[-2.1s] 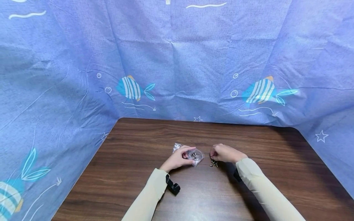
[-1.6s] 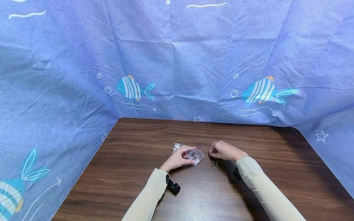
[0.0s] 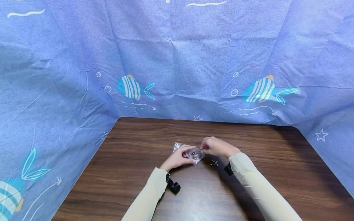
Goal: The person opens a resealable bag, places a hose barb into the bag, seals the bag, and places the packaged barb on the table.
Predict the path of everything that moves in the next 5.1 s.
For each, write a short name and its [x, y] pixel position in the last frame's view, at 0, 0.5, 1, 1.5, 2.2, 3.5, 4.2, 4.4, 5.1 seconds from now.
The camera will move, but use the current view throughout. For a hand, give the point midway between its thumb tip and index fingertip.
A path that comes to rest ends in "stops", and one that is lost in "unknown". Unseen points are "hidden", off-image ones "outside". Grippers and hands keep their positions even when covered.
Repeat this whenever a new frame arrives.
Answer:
small metal hose barb: hidden hidden hidden [212, 162] [212, 161] [210, 156] [204, 153] [202, 152] [200, 151]
right hand: [202, 153] [208, 155] [212, 158] [213, 162] [214, 162] [212, 158] [206, 155] [203, 154] [201, 153]

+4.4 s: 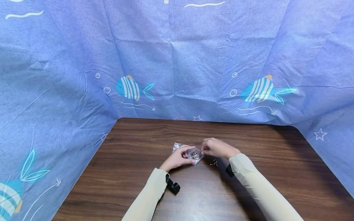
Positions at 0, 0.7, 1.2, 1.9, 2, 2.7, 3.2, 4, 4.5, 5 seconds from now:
right hand: [203, 154] [200, 154] [202, 154] [209, 157] [210, 157] [215, 159] stops

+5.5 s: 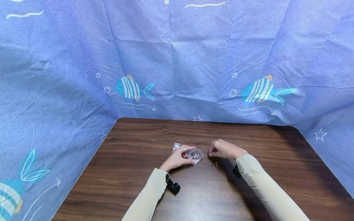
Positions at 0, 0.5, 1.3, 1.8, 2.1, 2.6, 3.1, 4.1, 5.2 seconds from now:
small metal hose barb: [210, 155] [207, 153] [202, 151] [199, 151] [199, 152] hidden hidden hidden hidden
right hand: [211, 157] [208, 155] [203, 154] [201, 154] [201, 154] [205, 155] [211, 158] [216, 163] [216, 162]

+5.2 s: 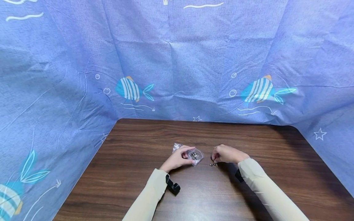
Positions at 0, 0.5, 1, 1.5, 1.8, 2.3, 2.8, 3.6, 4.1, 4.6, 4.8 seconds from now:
small metal hose barb: [213, 160] [213, 160] [210, 155] [206, 152] [203, 152] [199, 151] hidden hidden hidden hidden hidden
right hand: [216, 162] [215, 161] [212, 156] [208, 154] [205, 153] [201, 153] [203, 155] [213, 164] stops

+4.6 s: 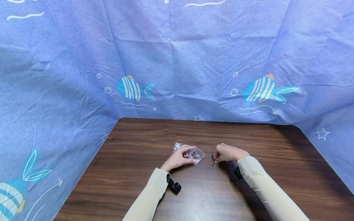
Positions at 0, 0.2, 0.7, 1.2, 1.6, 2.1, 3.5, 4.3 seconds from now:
small metal hose barb: [215, 163] [215, 162] [213, 159] [208, 154] [204, 152] [202, 151] hidden hidden
right hand: [217, 163] [216, 163] [214, 159] [210, 155] [206, 153] [203, 152] [212, 164] [213, 165]

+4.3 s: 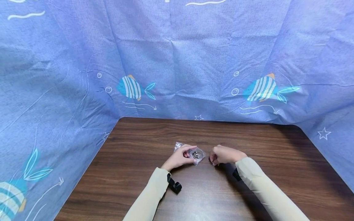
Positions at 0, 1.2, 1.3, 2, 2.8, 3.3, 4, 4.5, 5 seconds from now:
small metal hose barb: [212, 163] [207, 156] [207, 155] [202, 151] hidden hidden hidden hidden hidden
small metal hose barb: [218, 165] [218, 165] [218, 165] [218, 165] [218, 165] [218, 165] [218, 164] [215, 161] [213, 158]
right hand: [214, 165] [209, 158] [208, 157] [204, 154] [207, 157] [215, 162] [219, 166] [218, 164] [215, 160]

